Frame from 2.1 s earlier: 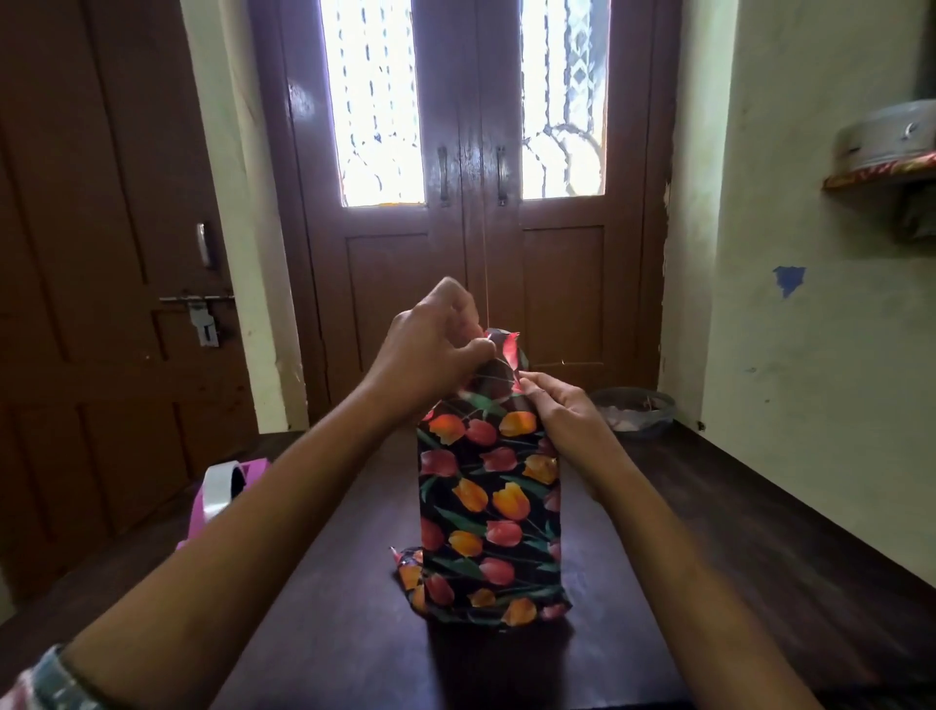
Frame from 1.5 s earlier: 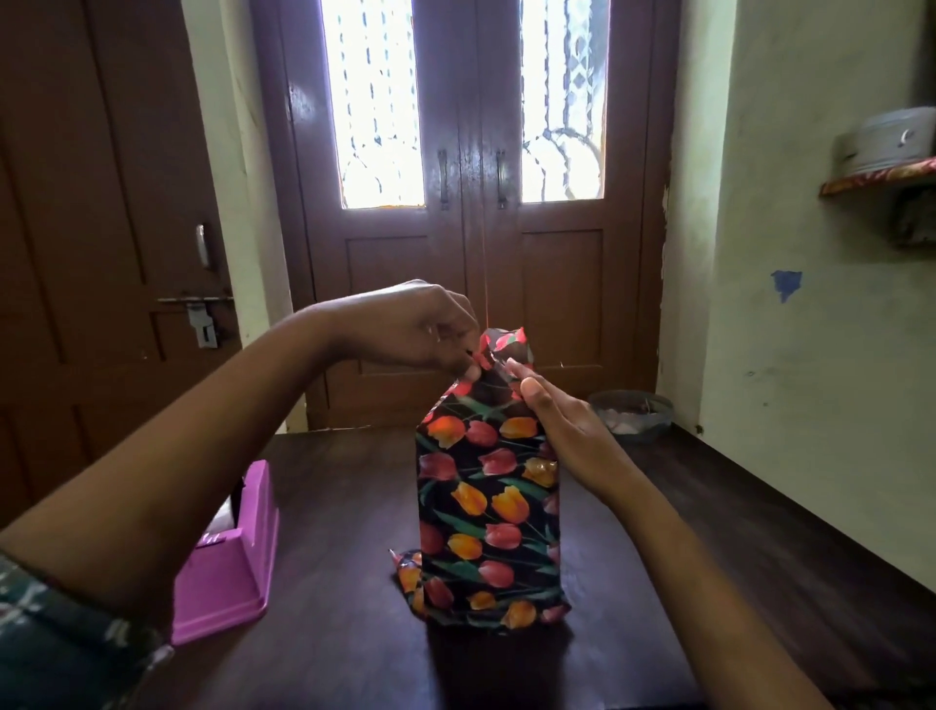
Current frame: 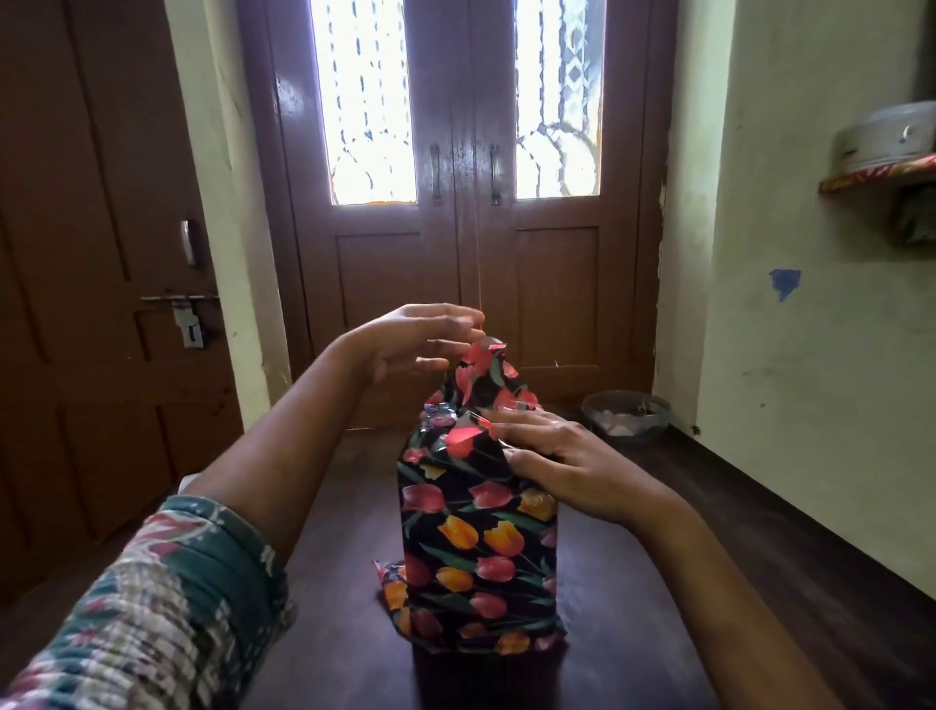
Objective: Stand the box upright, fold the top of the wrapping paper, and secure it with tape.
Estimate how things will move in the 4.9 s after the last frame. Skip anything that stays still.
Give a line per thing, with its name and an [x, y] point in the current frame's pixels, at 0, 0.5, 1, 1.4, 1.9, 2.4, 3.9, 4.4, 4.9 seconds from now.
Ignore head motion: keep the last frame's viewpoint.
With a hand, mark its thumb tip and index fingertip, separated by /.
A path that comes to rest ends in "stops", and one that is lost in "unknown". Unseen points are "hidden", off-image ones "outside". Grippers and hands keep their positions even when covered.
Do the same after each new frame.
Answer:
left hand: [476, 329]/[483, 323] [457, 378]/[466, 380] [459, 369]/[479, 375] [474, 340]/[476, 347] [493, 339]/[483, 331] [486, 369]/[475, 336] [455, 419]/[462, 392] [245, 465]/[237, 479] [187, 521]/[175, 542]
right hand: [497, 446]/[460, 425] [490, 447]/[456, 422] [491, 450]/[450, 424] [488, 450]/[449, 425] [492, 446]/[459, 421] [495, 434]/[458, 420] [452, 474]/[457, 400] [455, 474]/[466, 404] [458, 474]/[469, 406]

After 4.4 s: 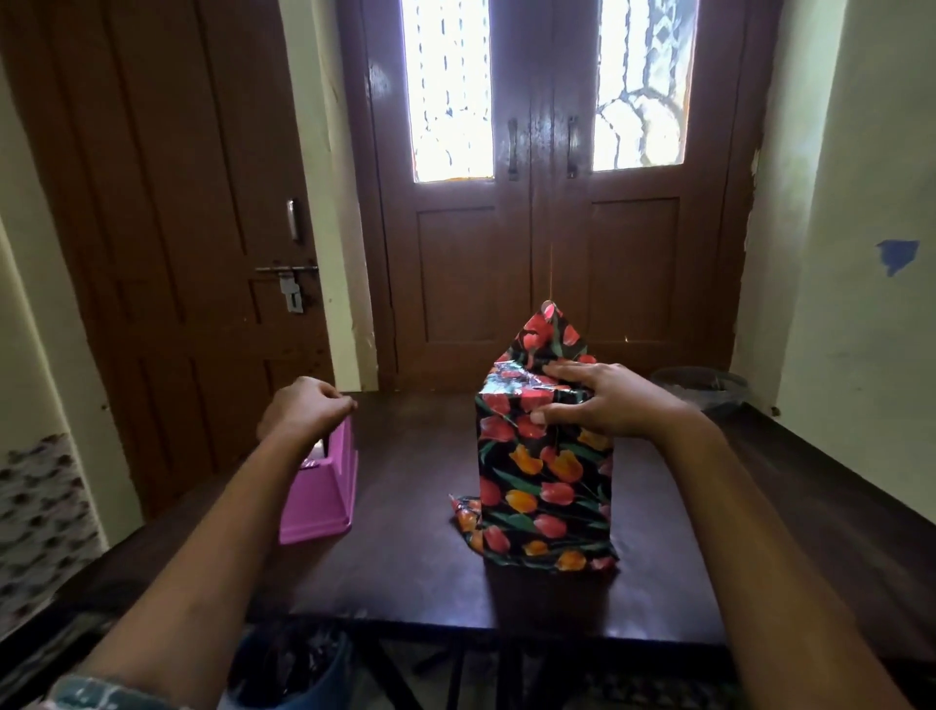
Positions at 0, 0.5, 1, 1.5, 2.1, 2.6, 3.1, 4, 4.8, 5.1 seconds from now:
piece of clear tape: hidden hidden hidden [307, 475] [290, 501] [492, 322] [546, 366] hidden hidden hidden
left hand: [354, 399]/[347, 410] [311, 439]/[300, 456] [307, 418]/[309, 440] [303, 470]/[302, 482] [285, 495]/[284, 509] [484, 329]/[480, 348] [541, 361]/[521, 370] [515, 364]/[509, 353] [500, 363]/[531, 371] [495, 373]/[516, 369]
right hand: [527, 412]/[538, 358] [530, 412]/[540, 360] [530, 411]/[540, 360] [533, 409]/[543, 360] [533, 406]/[543, 358] [535, 407]/[545, 352] [532, 412]/[544, 355] [527, 414]/[570, 318] [590, 335]/[569, 310] [545, 446]/[541, 370]

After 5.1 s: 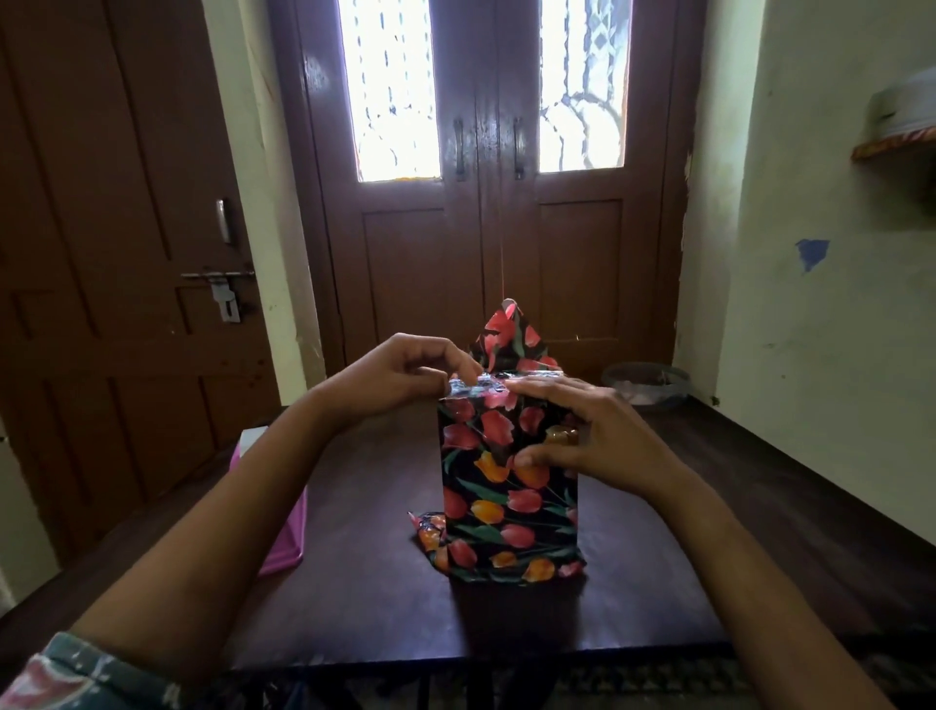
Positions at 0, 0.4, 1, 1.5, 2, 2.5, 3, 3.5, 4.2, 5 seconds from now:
left hand: [454, 383]/[476, 379] [512, 465]/[519, 400] [514, 350]/[517, 362] [512, 308]/[514, 319] [514, 312]/[516, 323] [499, 307]/[511, 303] [501, 311]/[511, 309] [509, 312]/[505, 312] [491, 318]/[496, 325] [494, 309]/[493, 347]
right hand: [511, 459]/[502, 378] [534, 355]/[520, 366] [524, 377]/[523, 369] [557, 343]/[540, 370] [536, 374]/[522, 359] [536, 373]/[532, 368] [540, 379]/[551, 382] [518, 339]/[524, 344] [514, 330]/[504, 335] [504, 334]/[512, 321]

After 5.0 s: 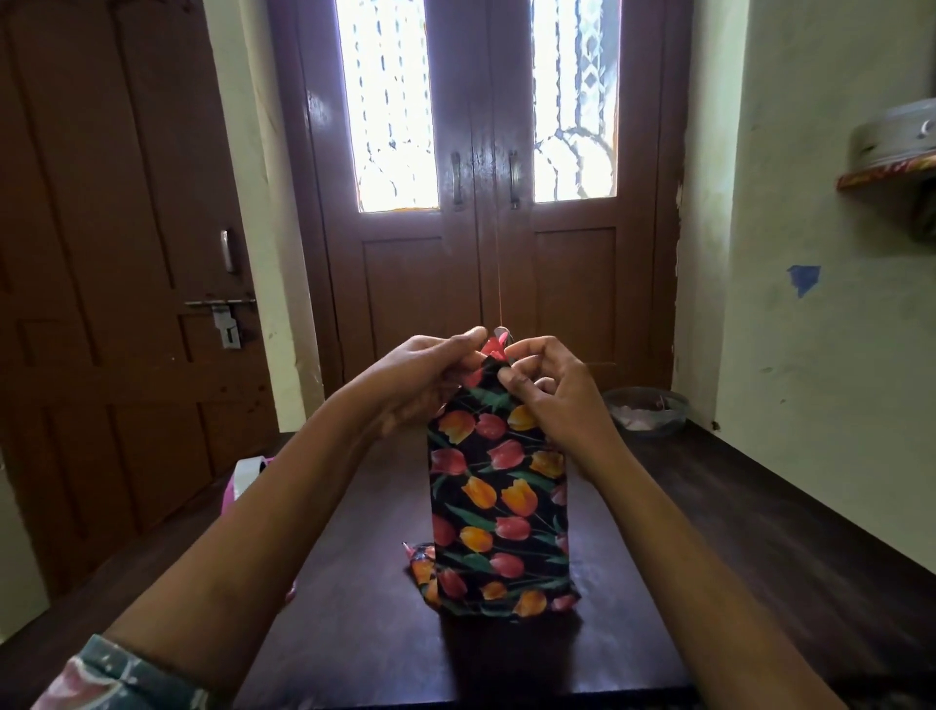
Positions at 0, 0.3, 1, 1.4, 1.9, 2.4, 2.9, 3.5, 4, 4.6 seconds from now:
piece of clear tape: hidden hidden hidden hidden hidden hidden hidden hidden [236, 558] [421, 377]
left hand: [487, 340]/[487, 377] [484, 341]/[478, 361] [503, 402]/[485, 402] [496, 408]/[482, 401] [469, 402]/[485, 405] [394, 398]/[406, 403] [245, 502]/[242, 528] [243, 480]/[243, 496] [236, 554]/[238, 565] [407, 380]/[411, 399]
right hand: [498, 365]/[505, 351] [493, 377]/[492, 369] [492, 416]/[500, 373] [484, 422]/[490, 394] [463, 423]/[489, 400] [460, 432]/[492, 412] [461, 433]/[494, 412] [461, 431]/[494, 413] [459, 431]/[493, 399] [511, 418]/[506, 412]

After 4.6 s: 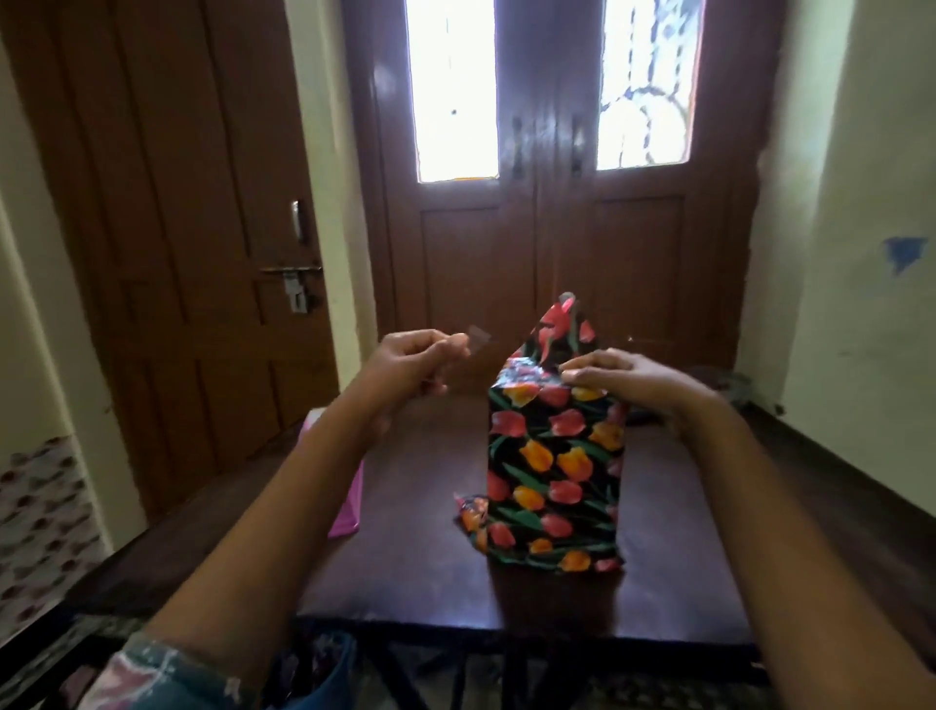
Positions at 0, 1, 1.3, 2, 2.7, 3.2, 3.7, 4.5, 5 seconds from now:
box wrapped in tulip-print paper: [556, 461] [542, 464] [544, 465] [547, 465] [547, 462] [555, 471] [548, 455] [507, 454] [505, 454]
piece of clear tape: [477, 338] [559, 376] [549, 377] hidden hidden hidden hidden hidden hidden
left hand: [464, 341]/[466, 358] [565, 369]/[546, 371] [542, 370]/[503, 380] [532, 376]/[538, 375] [516, 358]/[518, 369] [479, 351]/[482, 373] [481, 368]/[488, 375] [503, 314]/[504, 308] [473, 346]/[479, 349]
right hand: [561, 382]/[557, 378] [541, 386]/[565, 367] [541, 384]/[571, 362] [551, 373]/[553, 362] [544, 378]/[556, 362] [532, 369]/[566, 363] [571, 414]/[535, 363] [498, 388]/[496, 369] [500, 359]/[518, 353]

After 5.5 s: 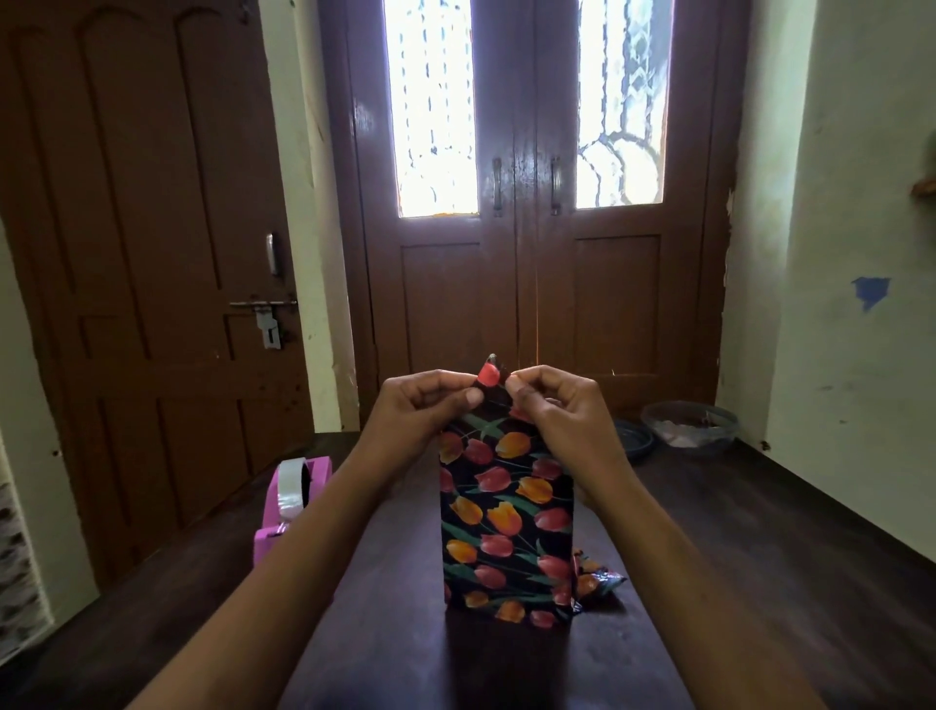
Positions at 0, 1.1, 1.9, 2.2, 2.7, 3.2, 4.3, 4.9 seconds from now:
left hand: [474, 391]/[484, 387] [496, 376]/[499, 384] [502, 408]/[492, 393] [496, 412]/[483, 401] [491, 409]/[483, 406] [329, 451]/[322, 460] [277, 515]/[279, 525] [275, 547]/[272, 567]
right hand: [506, 377]/[496, 388] [502, 413]/[507, 397] [502, 424]/[530, 381] [509, 407]/[524, 372] [489, 417]/[492, 396] [490, 417]/[502, 412] [491, 418]/[505, 412] [493, 417]/[503, 403]

